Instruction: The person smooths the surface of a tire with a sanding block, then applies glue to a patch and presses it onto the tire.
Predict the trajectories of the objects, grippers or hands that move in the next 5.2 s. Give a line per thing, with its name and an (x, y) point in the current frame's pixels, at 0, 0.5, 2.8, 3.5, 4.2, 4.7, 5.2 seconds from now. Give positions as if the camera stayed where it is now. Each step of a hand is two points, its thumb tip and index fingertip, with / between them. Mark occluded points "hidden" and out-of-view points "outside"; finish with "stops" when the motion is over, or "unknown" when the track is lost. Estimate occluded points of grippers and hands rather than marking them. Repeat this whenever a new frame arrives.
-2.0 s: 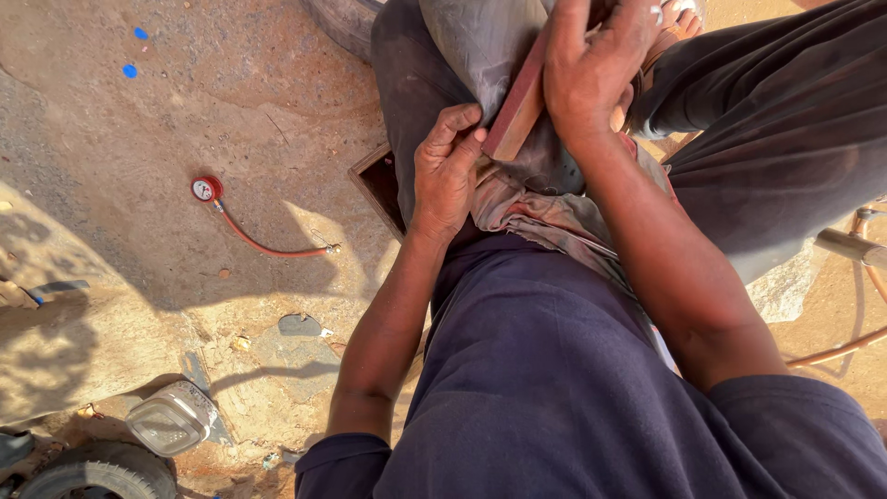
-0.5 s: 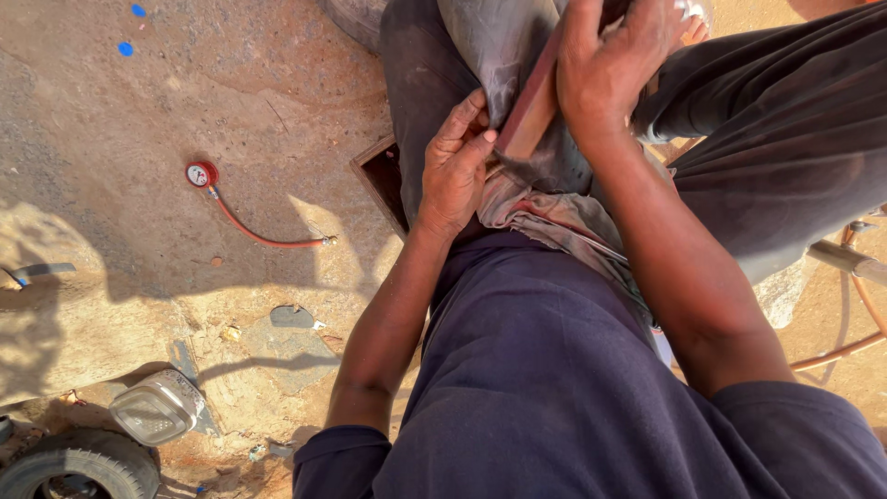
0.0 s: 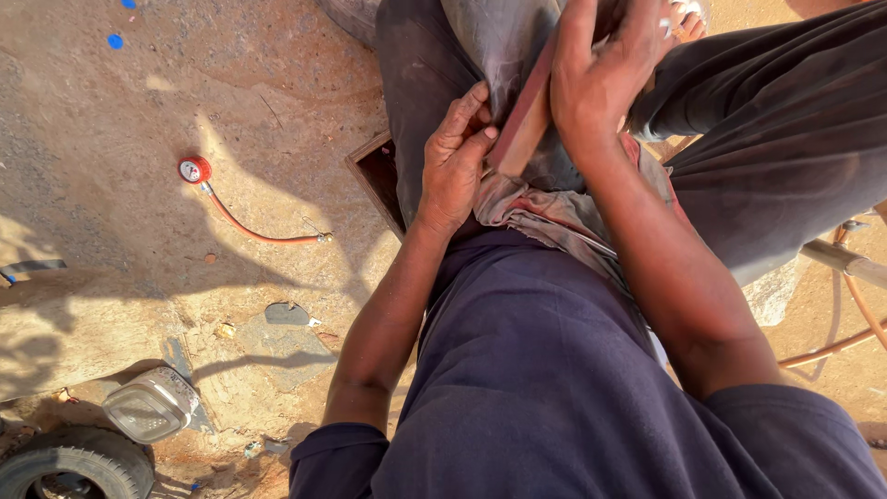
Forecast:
long red wooden sanding block: (549, 65) (552, 76) (540, 43) (504, 118) (526, 46) (535, 50) (543, 54)
grey rubber inner tube: (506, 39) (502, 42) (498, 36) (523, 33) (490, 25) stops
right hand: (558, 6)/outside (566, 15)/outside outside (505, 89)/(535, 27) outside unknown

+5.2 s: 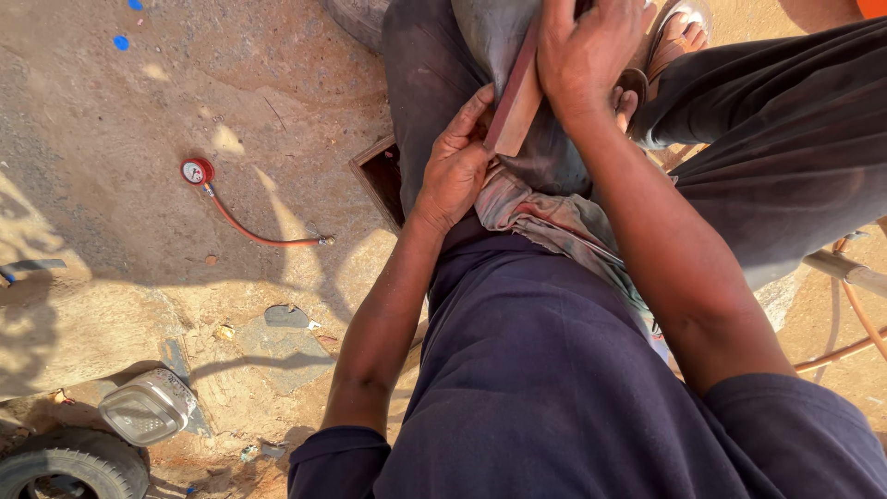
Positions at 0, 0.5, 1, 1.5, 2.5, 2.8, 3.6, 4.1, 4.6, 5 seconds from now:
long red wooden sanding block: (549, 59) (557, 63) (611, 94) (572, 106) (637, 98) (605, 113) (580, 111) (580, 116) (580, 99) outside
grey rubber inner tube: (496, 30) (512, 51) (521, 72) (509, 37) (501, 68) (497, 59) (512, 24) (504, 21) (506, 20) (505, 6)
left hand: (494, 149)/(497, 88) (501, 143)/(510, 121) (534, 153)/(525, 123) (504, 105)/(501, 68) (494, 126)/(481, 106) (491, 122)/(475, 118) (496, 118)/(491, 92) (496, 114)/(485, 108) (500, 106)/(489, 99) (511, 118)/(500, 115)

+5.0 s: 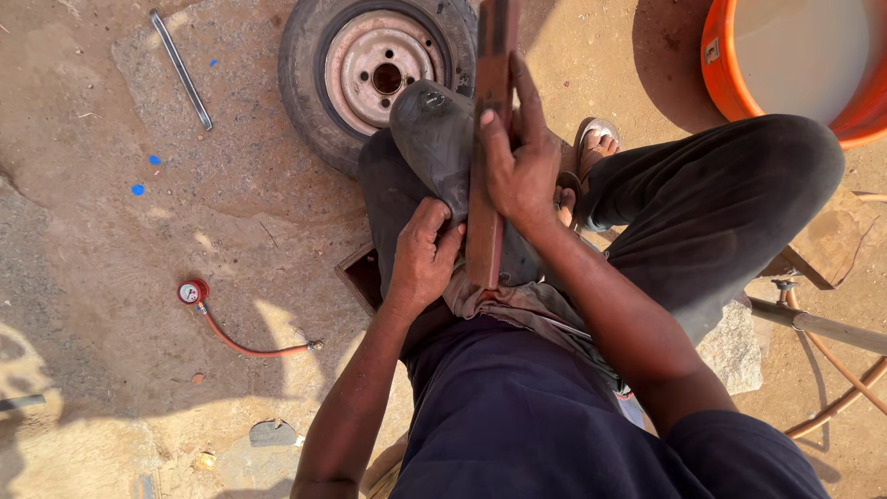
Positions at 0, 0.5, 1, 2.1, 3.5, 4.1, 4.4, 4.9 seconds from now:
long red wooden sanding block: (491, 128) (510, 142) (516, 145) (471, 235) (477, 225) (500, 173) (480, 231) (483, 202)
left hand: (462, 227)/(453, 226) (462, 230)/(456, 228) (455, 234)/(455, 223) (455, 247)/(456, 219) stops
right hand: (492, 124)/(527, 67) (516, 111)/(556, 65) (518, 120)/(558, 70) (481, 169)/(514, 119) (496, 174)/(526, 132) (512, 135)/(539, 102) (491, 197)/(515, 159) (490, 184)/(513, 150)

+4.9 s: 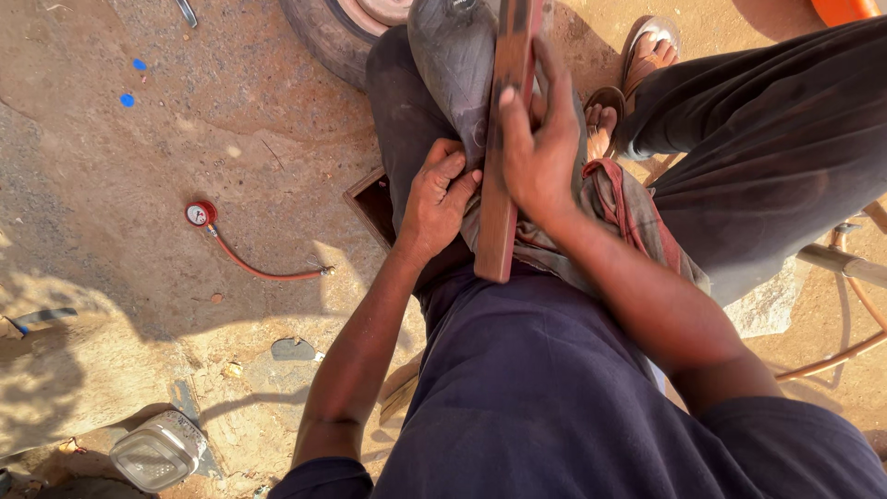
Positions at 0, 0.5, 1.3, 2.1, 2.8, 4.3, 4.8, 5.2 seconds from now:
long red wooden sanding block: (507, 128) (514, 106) (494, 161) (535, 125) (510, 113) (537, 69) (543, 66) (514, 76)
grey rubber inner tube: (466, 72) (471, 81) (460, 85) (477, 94) (470, 93) (474, 88) (476, 81) (467, 87)
left hand: (479, 177)/(481, 172) (471, 182)/(471, 165) (465, 187)/(466, 158) (465, 181)/(458, 157) (461, 187)/(468, 164) (465, 183)/(454, 139) (465, 178)/(455, 128) (462, 182)/(450, 134)
right hand: (516, 105)/(547, 60) (538, 60)/(560, 29) (507, 124)/(531, 75) (540, 78)/(564, 49) (523, 50)/(548, 22) outside/(571, 15) outside/(576, 3) (534, 4)/(547, 21)

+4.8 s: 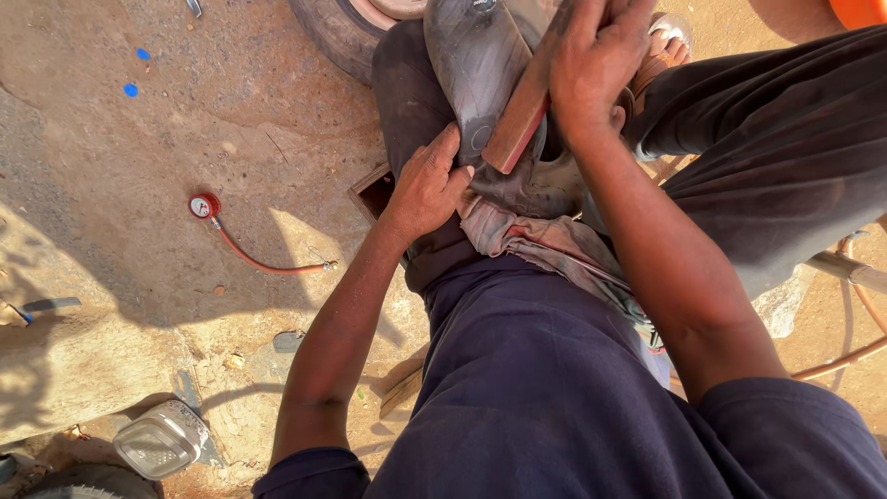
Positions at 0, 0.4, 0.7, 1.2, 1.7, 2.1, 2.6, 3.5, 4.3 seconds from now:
long red wooden sanding block: (553, 58) (522, 68) (484, 137) (488, 112) (503, 100) (494, 135) (492, 117) (489, 139) (544, 89)
grey rubber inner tube: (482, 72) (473, 77) (456, 79) (457, 69) (467, 67) (461, 73) (458, 72) (459, 74) (489, 79)
right hand: outside outside/(558, 10) (496, 99)/(520, 57) (508, 69)/(546, 22) (510, 78)/(536, 46) (507, 101)/(534, 54) (497, 92)/(527, 51) (506, 113)/(533, 67) (553, 43)/(590, 4)

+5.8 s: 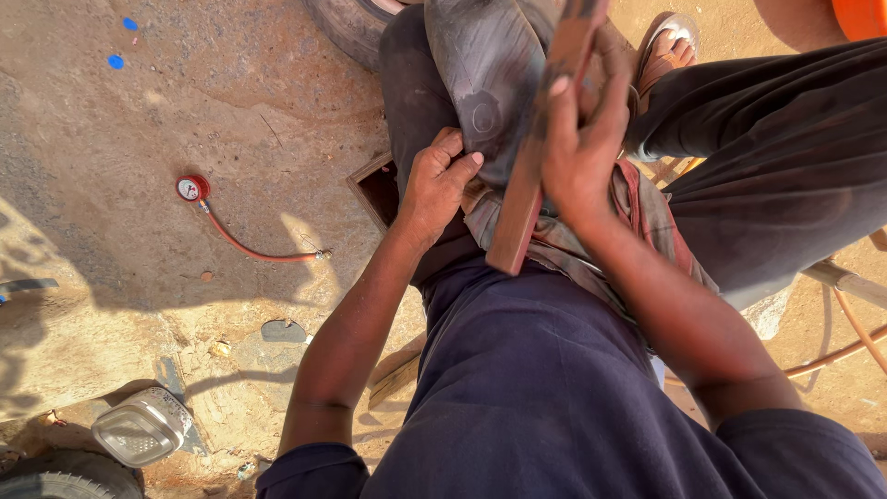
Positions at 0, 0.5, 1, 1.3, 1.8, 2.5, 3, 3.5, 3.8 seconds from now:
long red wooden sanding block: (549, 122) (525, 135) (509, 152) (559, 78) (556, 101) (519, 95) (530, 89) (543, 66) (508, 128)
left hand: (479, 158)/(486, 156) (484, 158)/(484, 150) (483, 157)/(479, 150) (479, 155)/(474, 149) (480, 157)/(478, 143) (472, 159)/(482, 134) (474, 164)/(468, 156) (470, 163)/(472, 156) (473, 162)/(475, 140)
right hand: (569, 73)/(610, 34) (533, 105)/(565, 57) (531, 111)/(558, 64) (581, 29)/outside (569, 62)/(604, 19) (534, 60)/(559, 30) (547, 31)/(575, 9) (574, 3)/outside (521, 107)/(547, 63)

